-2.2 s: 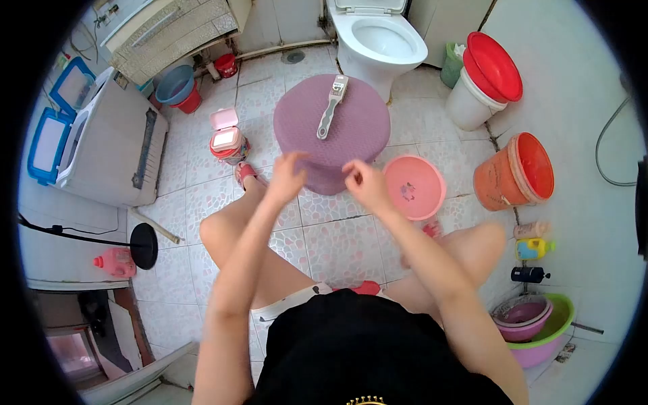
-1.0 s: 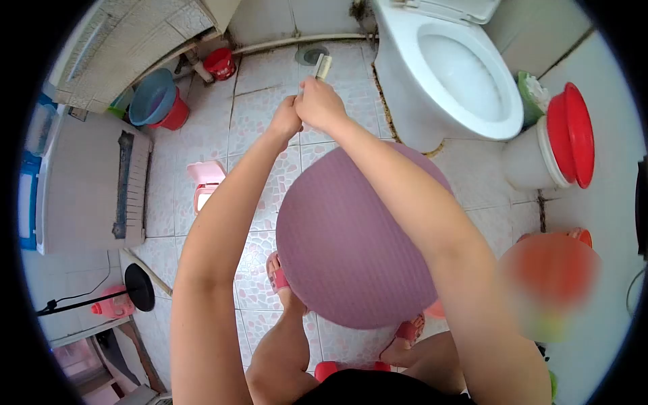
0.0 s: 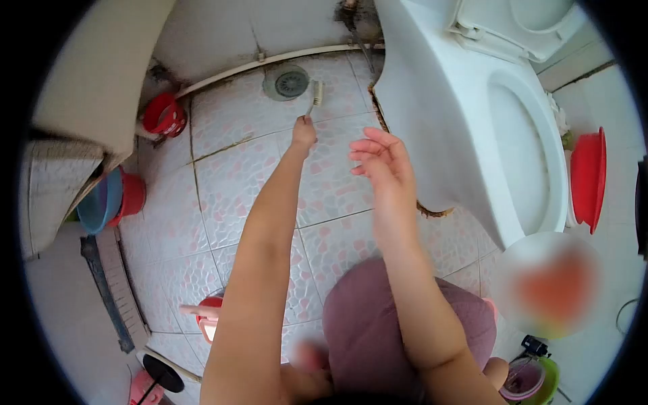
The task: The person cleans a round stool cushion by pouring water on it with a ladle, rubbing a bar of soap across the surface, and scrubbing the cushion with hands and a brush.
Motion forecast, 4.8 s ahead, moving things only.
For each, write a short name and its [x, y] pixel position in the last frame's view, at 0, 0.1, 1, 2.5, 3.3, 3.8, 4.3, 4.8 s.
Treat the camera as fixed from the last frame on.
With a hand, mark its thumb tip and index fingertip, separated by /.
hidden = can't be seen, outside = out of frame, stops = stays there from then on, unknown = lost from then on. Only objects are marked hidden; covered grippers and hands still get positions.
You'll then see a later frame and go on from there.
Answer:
grey long-handled scrub brush: [314, 101] [316, 100] [287, 117] [421, 389] [412, 392] stops
pink basin with flower print: [491, 307] [491, 307] hidden [471, 339] [453, 312] [477, 326] [505, 367] [491, 374]
round translucent green drain cover: [286, 82] [288, 83] [251, 89] stops
left hand: [308, 115]/[310, 118] [312, 111]/[313, 115] [287, 140]/[294, 136] outside [441, 384]/[448, 373] [440, 394]/[445, 385] outside/[417, 386] outside/[394, 399]
right hand: [367, 157]/[363, 135] [365, 161]/[362, 139] [326, 158]/[320, 135] [470, 368]/[471, 360] [455, 345]/[454, 338] [478, 364]/[478, 357] outside/[505, 400] outside

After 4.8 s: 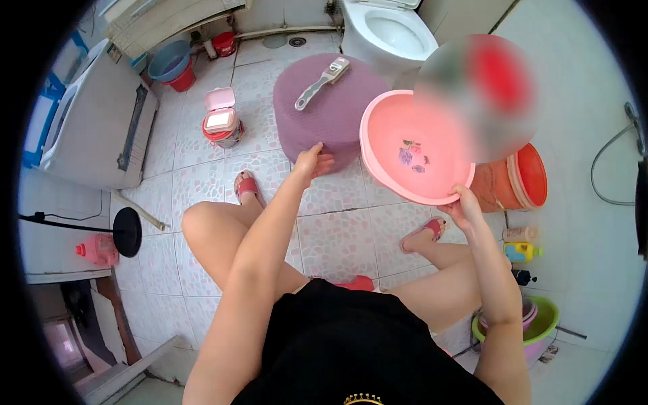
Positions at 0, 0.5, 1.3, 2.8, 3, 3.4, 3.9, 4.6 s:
grey long-handled scrub brush: [323, 82] [323, 83] [329, 84] [356, 79] [368, 82] [366, 89] hidden hidden
pink basin with flower print: [417, 147] [397, 121] [391, 106] [431, 141] [429, 141] [412, 135] [377, 118] [359, 104]
left hand: [319, 143]/[325, 151] [306, 112]/[297, 95] [305, 102]/[299, 103] [335, 98]/[327, 97] [348, 99]/[342, 96] [339, 101]/[338, 90] [326, 94]/[324, 79] [316, 87]/[315, 71]
right hand: [450, 188]/[441, 184] [437, 151]/[428, 149] [431, 125]/[424, 129] [465, 175]/[455, 172] [464, 173]/[454, 171] [453, 163]/[443, 163] [425, 136]/[416, 139] [408, 113]/[399, 122]

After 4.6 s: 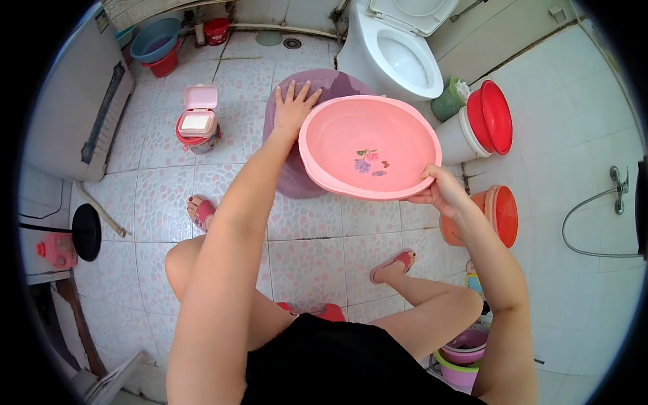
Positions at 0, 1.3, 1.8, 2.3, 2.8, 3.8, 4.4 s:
grey long-handled scrub brush: hidden [347, 93] [330, 111] [343, 124] [354, 115] [355, 83] [341, 96]
pink basin with flower print: [370, 147] [355, 160] [371, 183] [391, 210] [415, 190] [404, 132] [428, 180]
left hand: [316, 109]/[318, 89] [306, 129]/[301, 103] [314, 147]/[303, 120] [340, 167]/[335, 139] [357, 153]/[353, 125] [339, 129]/[338, 107] [321, 128]/[319, 100]
right hand: [422, 171]/[407, 174] [412, 181]/[401, 182] [425, 210]/[413, 210] [438, 237]/[426, 234] [455, 216]/[442, 215] [445, 161]/[431, 159] [445, 218]/[436, 214]

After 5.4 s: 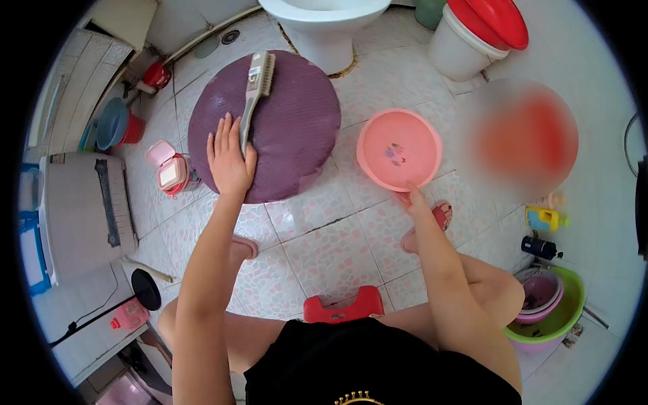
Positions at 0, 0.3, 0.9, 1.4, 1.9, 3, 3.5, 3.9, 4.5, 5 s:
grey long-handled scrub brush: [253, 96] [251, 103] [242, 128] [231, 138] [374, 179] [405, 172] stops
round purple cushioned stool: [265, 127] [265, 127] [265, 127] [265, 127] [265, 127] [269, 134] [276, 160] [263, 165] [268, 154] [277, 166]
left hand: [248, 145]/[238, 118] [252, 149]/[237, 125] [263, 170]/[237, 152] [232, 185]/[217, 170] [338, 246]/[334, 220] [234, 203]/[209, 179] [247, 232]/[213, 194] [262, 164]/[231, 129] [275, 158]/[262, 123] [355, 157]/[357, 122]
right hand: [406, 181]/[402, 183] [393, 169]/[402, 172] [288, 162]/[334, 131] [299, 163]/[319, 136] [375, 181]/[372, 174] [340, 136]/[326, 135] [328, 154]/[335, 149] [344, 148]/[330, 161] [362, 158]/[356, 178] [537, 144]/[535, 140]

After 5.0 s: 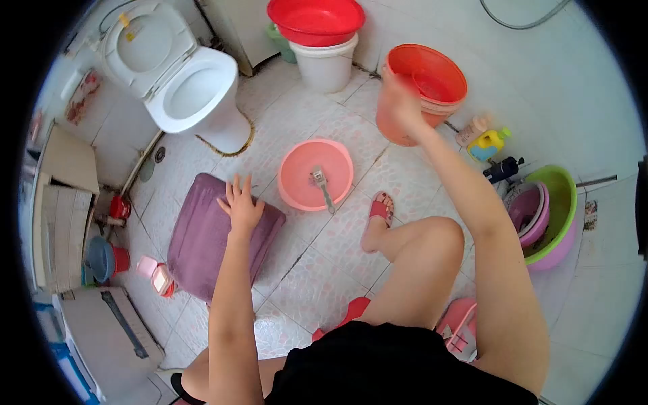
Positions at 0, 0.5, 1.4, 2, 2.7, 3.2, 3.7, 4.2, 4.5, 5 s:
round purple cushioned stool: [223, 238] [222, 234] [222, 234] [222, 234] [222, 234] [218, 234] [214, 231] stops
red plastic water ladle: hidden [420, 81] [428, 78] [412, 76] [415, 60] [245, 193] [197, 232] [186, 231] [174, 243] [160, 256]
left hand: [259, 203]/[247, 178] [369, 126]/[380, 100] [401, 98]/[412, 86] [383, 129]/[397, 100] [236, 233]/[224, 203] [232, 258]/[196, 249] [207, 236]/[177, 235] [201, 231]/[172, 230] [196, 231]/[170, 230] [183, 247]/[164, 242]
right hand: [382, 93]/[384, 91] [412, 73]/[419, 76] [435, 88]/[434, 91] [423, 79]/[425, 82] [446, 81]/[443, 83] [298, 210]/[295, 204] [234, 242]/[233, 228] [214, 234]/[215, 226] [198, 246]/[201, 236] [181, 259]/[184, 248]

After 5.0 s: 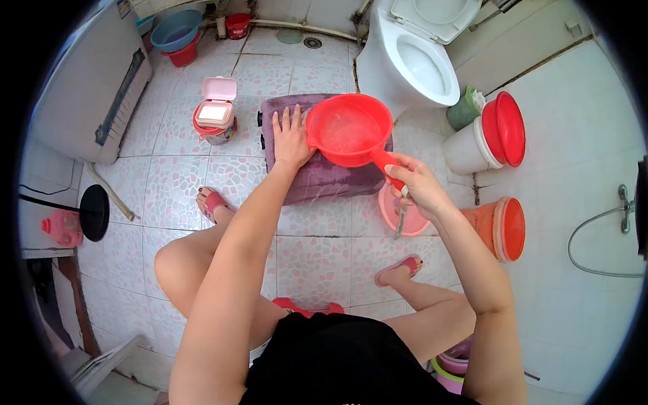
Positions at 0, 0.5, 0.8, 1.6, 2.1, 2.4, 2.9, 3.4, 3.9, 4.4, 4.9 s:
round purple cushioned stool: [326, 150] [327, 148] [327, 148] [327, 154] [328, 163] [327, 164] [327, 163] [325, 167] [329, 183] [329, 190] [331, 196]
red plastic water ladle: [350, 130] [344, 122] [336, 117] [352, 137] [351, 128] [341, 115] [407, 121] [430, 164] [427, 155] [396, 136] [361, 131]
left hand: [318, 135]/[308, 109] [312, 129]/[303, 113] [308, 124]/[298, 107] [312, 140]/[306, 119] [309, 138]/[288, 114] [310, 133]/[292, 112] [347, 149]/[332, 120] [349, 163]/[335, 130] [347, 183]/[334, 154] [315, 159]/[294, 139] [307, 160]/[293, 140]
right hand: [388, 167]/[380, 158] [383, 156]/[377, 148] [377, 150]/[370, 143] [397, 173]/[389, 163] [387, 165]/[384, 152] [377, 146]/[373, 138] [432, 154]/[429, 145] [453, 202]/[450, 187] [450, 202]/[447, 185] [419, 183]/[422, 163] [393, 176]/[390, 159]

